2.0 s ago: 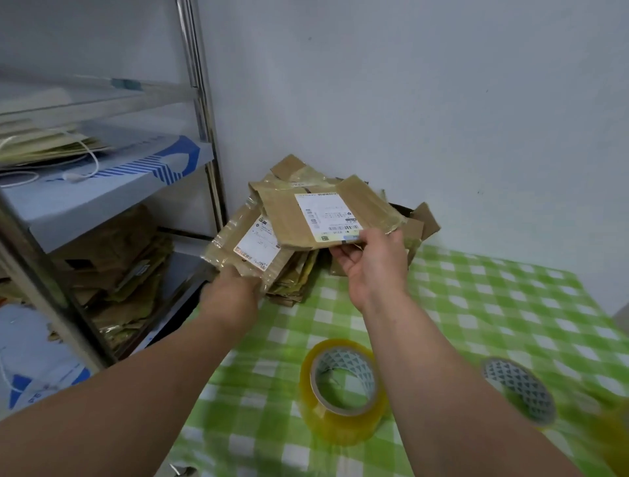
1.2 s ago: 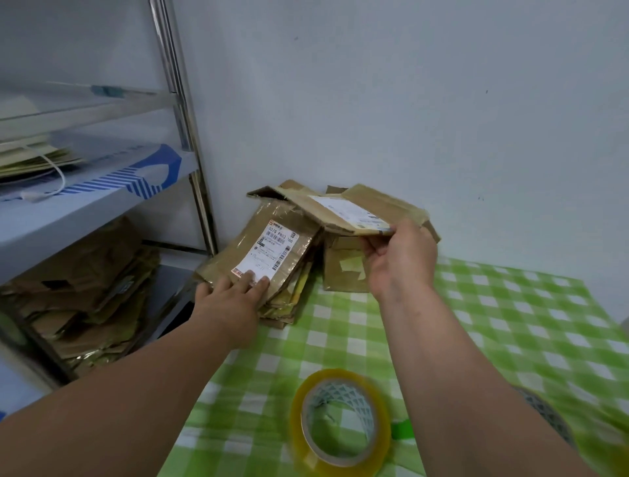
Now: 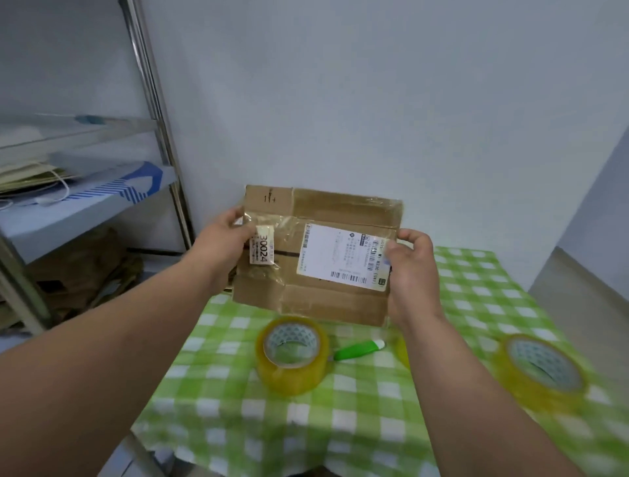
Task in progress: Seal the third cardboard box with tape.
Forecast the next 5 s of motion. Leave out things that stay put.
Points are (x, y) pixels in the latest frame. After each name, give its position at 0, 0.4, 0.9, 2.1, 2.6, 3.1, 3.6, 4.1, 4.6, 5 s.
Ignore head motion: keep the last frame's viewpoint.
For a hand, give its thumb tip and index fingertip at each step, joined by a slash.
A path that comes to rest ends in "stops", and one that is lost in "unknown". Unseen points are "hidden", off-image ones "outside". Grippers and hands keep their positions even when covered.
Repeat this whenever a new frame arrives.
brown cardboard box with white label: (318, 256) (366, 299) (395, 392) (404, 370) (402, 363) (402, 367) (398, 372) (394, 371) stops
yellow packing tape roll: (292, 354) (292, 354) (292, 354) (292, 354) (292, 354) (292, 354) (292, 354) (292, 354) (279, 326) (273, 273)
left hand: (252, 226)/(256, 212) (290, 249)/(300, 226) (316, 316)/(319, 285) (364, 330)/(365, 305) (355, 317)/(339, 279) (350, 320)/(352, 316) (375, 339)/(373, 306) (294, 312)/(300, 283) (289, 331)/(280, 337) (273, 270)/(274, 270)
right hand: (387, 243)/(392, 234) (440, 283)/(448, 276) (467, 359)/(472, 344) (437, 351)/(441, 331) (440, 326)/(468, 284) (436, 321)/(443, 325) (418, 332)/(406, 311) (405, 317)/(405, 306) (406, 321)/(406, 315) (412, 364)/(404, 306)

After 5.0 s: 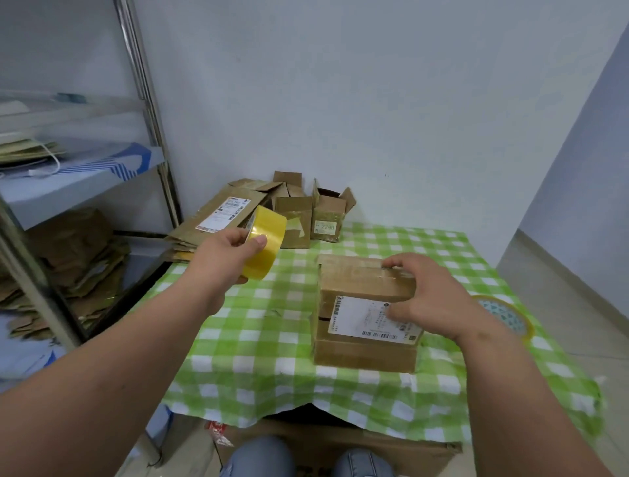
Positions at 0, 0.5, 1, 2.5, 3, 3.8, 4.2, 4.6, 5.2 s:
brown cardboard box with white label: (366, 313) (325, 258) (246, 295) (259, 280) stops
yellow packing tape roll: (262, 242) (210, 206) (145, 198) (270, 128) (310, 157) (316, 156) (314, 160) (320, 151) (310, 150)
left hand: (263, 235)/(263, 235) (225, 200)/(229, 207) (168, 197)/(163, 197) (288, 188)/(294, 174) (271, 193)/(279, 180) (297, 211)/(297, 215) (291, 215)/(291, 213) (279, 203)/(279, 200) (259, 189)/(261, 186)
right hand: (384, 312)/(378, 265) (349, 253)/(362, 214) (257, 279)/(265, 240) (292, 172)/(279, 174) (331, 168)/(316, 174) (351, 175)/(332, 169) (345, 179)/(327, 173) (338, 181)/(327, 176) (312, 203)/(337, 174)

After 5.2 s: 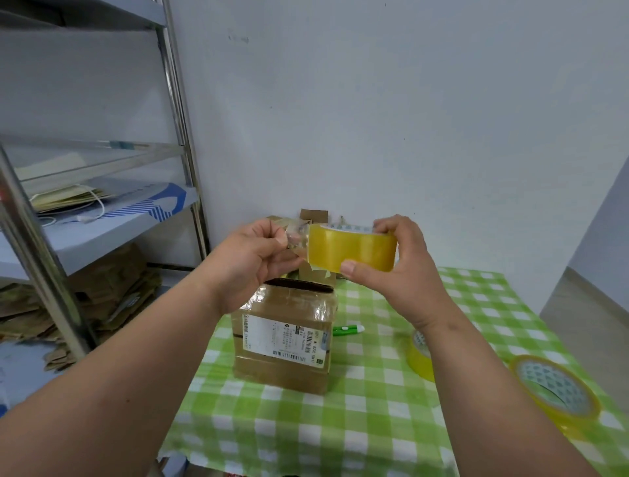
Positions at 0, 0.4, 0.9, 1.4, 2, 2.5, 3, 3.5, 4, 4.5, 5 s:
yellow packing tape roll: (351, 248) (335, 254) (308, 250) (304, 252) (325, 255) (355, 273) (361, 266) (355, 270) (355, 287) (364, 283) (349, 283)
left hand: (288, 243)/(291, 243) (273, 246)/(268, 230) (267, 231)/(271, 238) (268, 250)/(273, 249) (227, 229)/(231, 229) (236, 240)/(243, 242) (248, 273)/(250, 277) (240, 257)/(245, 266) (243, 274)/(246, 277) (243, 274)/(248, 281) (242, 287)/(248, 299)
right hand: (343, 266)/(369, 231) (314, 271)/(356, 251) (285, 258)/(330, 243) (282, 258)/(322, 242) (315, 229)/(323, 238) (326, 229)/(340, 242) (355, 241)/(356, 228) (340, 242)/(345, 231) (325, 269)/(331, 255) (348, 260)/(373, 274) (351, 259)/(352, 261)

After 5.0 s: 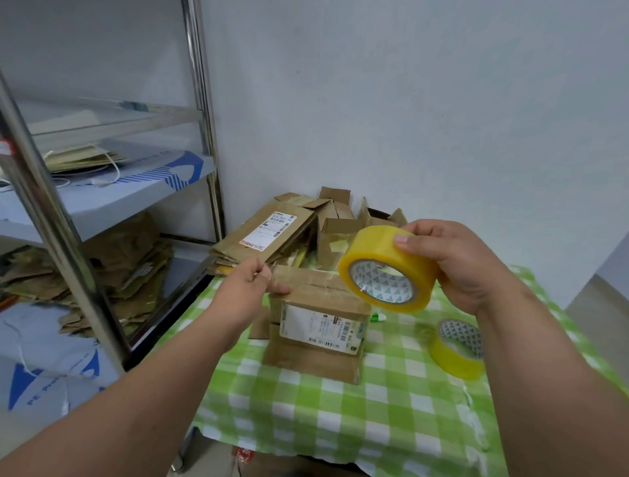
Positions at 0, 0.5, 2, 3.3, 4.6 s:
brown cardboard box with white label: (317, 323) (317, 321) (319, 318) (320, 328) (333, 328)
yellow packing tape roll: (387, 269) (375, 273) (367, 270) (357, 271) (408, 317)
left hand: (265, 265)/(269, 278) (261, 259)/(269, 266) (286, 270)/(282, 277) (284, 289)/(289, 259) (342, 312)/(304, 266)
right hand: (393, 244)/(391, 246) (379, 242)/(379, 250) (398, 239)/(373, 266) (398, 250)/(361, 272) (425, 277)/(420, 302)

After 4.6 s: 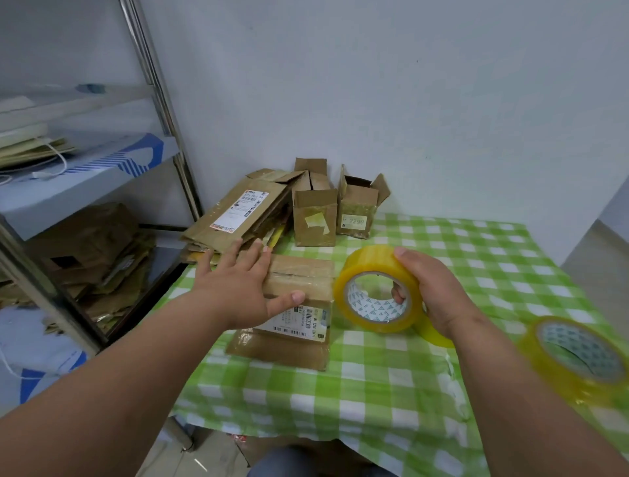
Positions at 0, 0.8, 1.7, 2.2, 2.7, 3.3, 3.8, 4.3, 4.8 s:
brown cardboard box with white label: (290, 309) (279, 307) (299, 288) (303, 279) stops
yellow packing tape roll: (378, 289) (369, 303) (357, 334) (344, 332) (336, 365) stops
green utility knife: (349, 299) (349, 299) (349, 299) (349, 299) (349, 299) (349, 299) (349, 299) (355, 305) (368, 284)
left hand: (305, 291)/(271, 244) (260, 265)/(247, 242) (319, 319)/(313, 259) (305, 293)/(324, 259) (286, 305)/(311, 267) (312, 307)/(303, 268) stops
right hand: (394, 244)/(390, 272) (383, 256)/(383, 282) (391, 317)/(366, 316) (359, 318)/(347, 322) (342, 346)/(356, 367) (352, 349)/(354, 367) (347, 294)/(348, 281) (369, 316)/(365, 302) (367, 291)/(367, 277)

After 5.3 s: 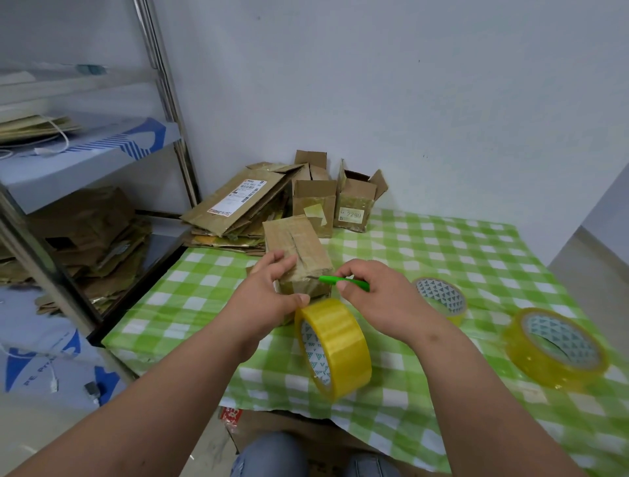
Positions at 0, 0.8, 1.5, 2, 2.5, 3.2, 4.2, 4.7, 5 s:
brown cardboard box with white label: (298, 266) (297, 262) (298, 262) (298, 263) (299, 265) (302, 262) (302, 262) (304, 262) (311, 271)
yellow packing tape roll: (332, 349) (332, 349) (332, 349) (332, 349) (332, 349) (331, 343) (346, 350) (347, 346) (369, 335)
green utility knife: (343, 281) (315, 282) (322, 279) (322, 279) (357, 295) hidden hidden hidden hidden
left hand: (308, 296)/(296, 255) (304, 296)/(293, 254) (302, 295)/(294, 254) (302, 295)/(294, 253) (300, 298)/(294, 254) (306, 299)/(299, 250) (315, 279)/(300, 265) (318, 280)/(312, 244) (314, 293)/(318, 256)
right hand: (338, 278)/(330, 278) (315, 275)/(310, 275) (324, 272)/(325, 278) (328, 272)/(328, 276) (368, 292)/(367, 290) (315, 290)/(302, 304) (335, 302)/(339, 300) (343, 296)/(347, 295) (363, 282)/(366, 283)

